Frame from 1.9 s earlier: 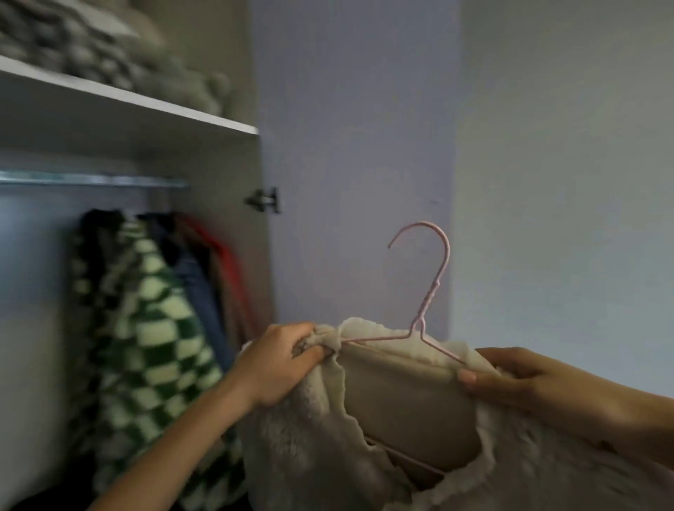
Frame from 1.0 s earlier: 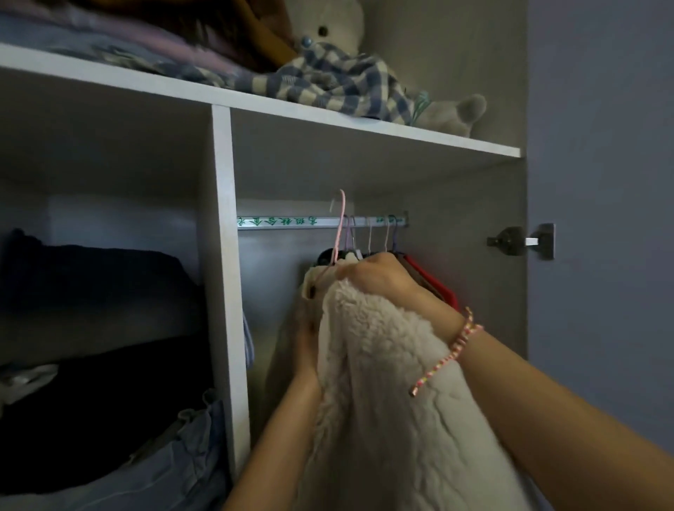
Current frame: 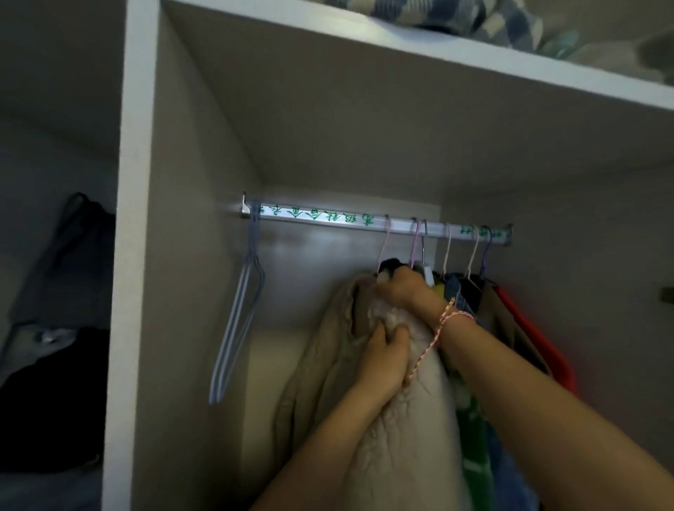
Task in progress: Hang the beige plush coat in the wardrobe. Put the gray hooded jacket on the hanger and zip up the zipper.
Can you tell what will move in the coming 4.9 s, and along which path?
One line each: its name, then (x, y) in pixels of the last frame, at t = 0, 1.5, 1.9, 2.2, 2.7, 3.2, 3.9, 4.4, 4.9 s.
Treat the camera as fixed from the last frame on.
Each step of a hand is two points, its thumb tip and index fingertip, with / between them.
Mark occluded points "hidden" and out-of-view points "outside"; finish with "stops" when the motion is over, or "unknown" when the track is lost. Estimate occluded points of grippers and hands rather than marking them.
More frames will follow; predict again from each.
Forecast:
beige plush coat: (390, 443) (341, 479) (341, 479) (341, 479) hidden hidden hidden hidden hidden
pink wire hanger: (378, 272) (358, 267) hidden hidden hidden hidden hidden hidden hidden
lavender wire hanger: (251, 284) (298, 276) (412, 346) outside hidden hidden hidden hidden hidden
left hand: (402, 326)/(394, 320) (274, 357)/(271, 313) outside/(392, 453) unknown
right hand: (380, 279)/(388, 280) (293, 280)/(287, 298) (414, 377)/(419, 395) unknown

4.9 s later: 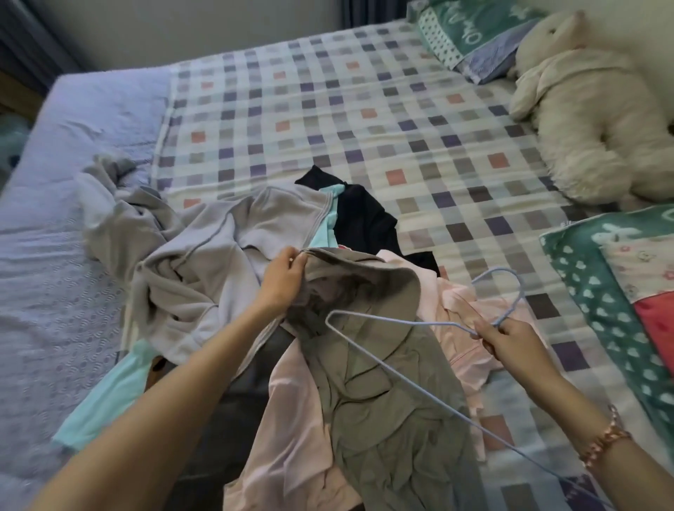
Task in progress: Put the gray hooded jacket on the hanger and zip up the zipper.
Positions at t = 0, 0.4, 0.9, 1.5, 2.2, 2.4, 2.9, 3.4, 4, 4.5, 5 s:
lavender wire hanger: (463, 348) (507, 339) (631, 481) hidden hidden hidden hidden hidden hidden hidden hidden
gray hooded jacket: (384, 385) (372, 415) outside hidden hidden hidden hidden hidden hidden hidden hidden
left hand: (305, 253)/(304, 265) (256, 254)/(251, 237) unknown
right hand: (474, 318)/(480, 345) (531, 296)/(531, 350) unknown

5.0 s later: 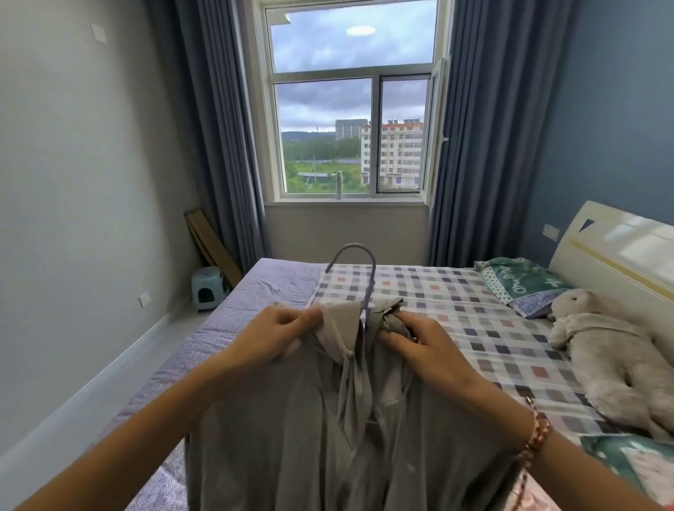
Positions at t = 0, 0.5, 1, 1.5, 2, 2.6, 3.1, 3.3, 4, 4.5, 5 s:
lavender wire hanger: (364, 316) (374, 356) (403, 344) (398, 340) (385, 390) (381, 400) stops
gray hooded jacket: (348, 437) (359, 440) (384, 464) (390, 428) (373, 465) outside outside outside outside outside outside
left hand: (326, 313)/(330, 337) (289, 295)/(299, 306) (327, 368)/(292, 379) (335, 367)/(316, 379) (344, 374)/(339, 368) outside outside outside outside outside outside
right hand: (377, 332)/(375, 334) (405, 355)/(395, 356) (425, 367)/(418, 368) (405, 362)/(409, 366) (389, 379)/(405, 369) outside outside outside outside outside outside

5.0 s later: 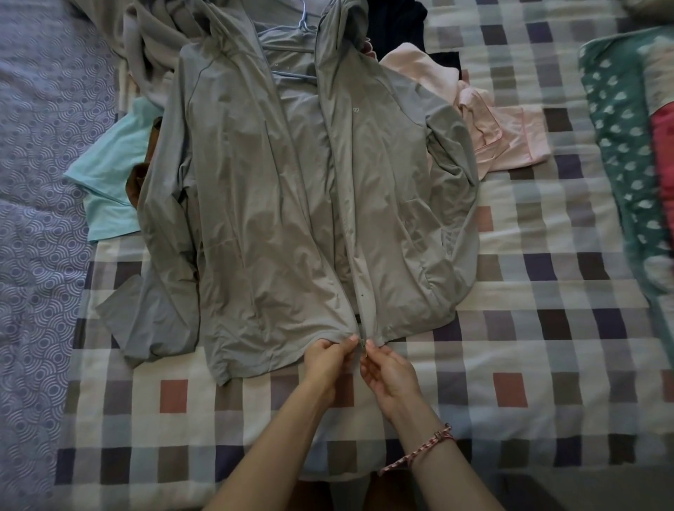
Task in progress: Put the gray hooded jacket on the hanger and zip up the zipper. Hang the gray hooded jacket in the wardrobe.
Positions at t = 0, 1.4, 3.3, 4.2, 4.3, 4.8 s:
lavender wire hanger: (301, 37) (301, 37) outside hidden hidden hidden
gray hooded jacket: (316, 200) (303, 206) (282, 104) hidden hidden hidden
left hand: (358, 338)/(354, 344) (326, 348)/(323, 367) (310, 98)/(283, 149) unknown
right hand: (361, 344)/(361, 343) (341, 259)/(337, 261) outside unknown

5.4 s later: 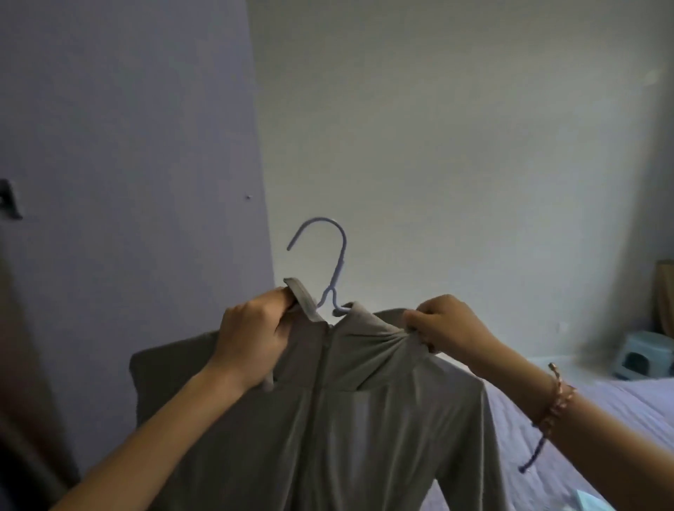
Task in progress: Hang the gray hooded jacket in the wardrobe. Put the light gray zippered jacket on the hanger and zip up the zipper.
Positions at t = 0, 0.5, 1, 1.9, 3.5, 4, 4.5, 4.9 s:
lavender wire hanger: (330, 300) (136, 323) (29, 350) outside outside outside stops
gray hooded jacket: (326, 437) (168, 482) (58, 488) outside outside outside stops
left hand: (295, 307)/(298, 309) (83, 350)/(104, 334) outside outside outside unknown
right hand: (407, 318)/(416, 339) (216, 324)/(223, 311) (55, 379)/(65, 386) outside outside unknown

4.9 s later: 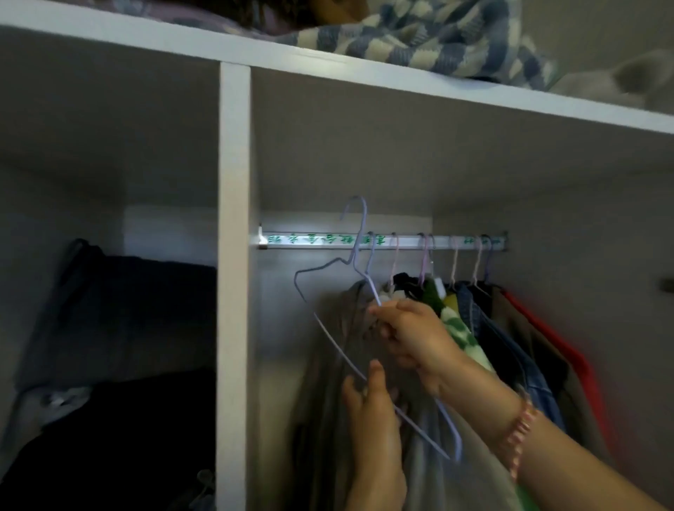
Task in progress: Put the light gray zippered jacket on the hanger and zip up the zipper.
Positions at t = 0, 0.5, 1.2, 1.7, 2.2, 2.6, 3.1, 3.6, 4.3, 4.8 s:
lavender wire hanger: (353, 295) outside hidden hidden hidden hidden hidden hidden hidden hidden
left hand: (377, 364)/(363, 367) outside unknown
right hand: (373, 309)/(381, 322) outside unknown

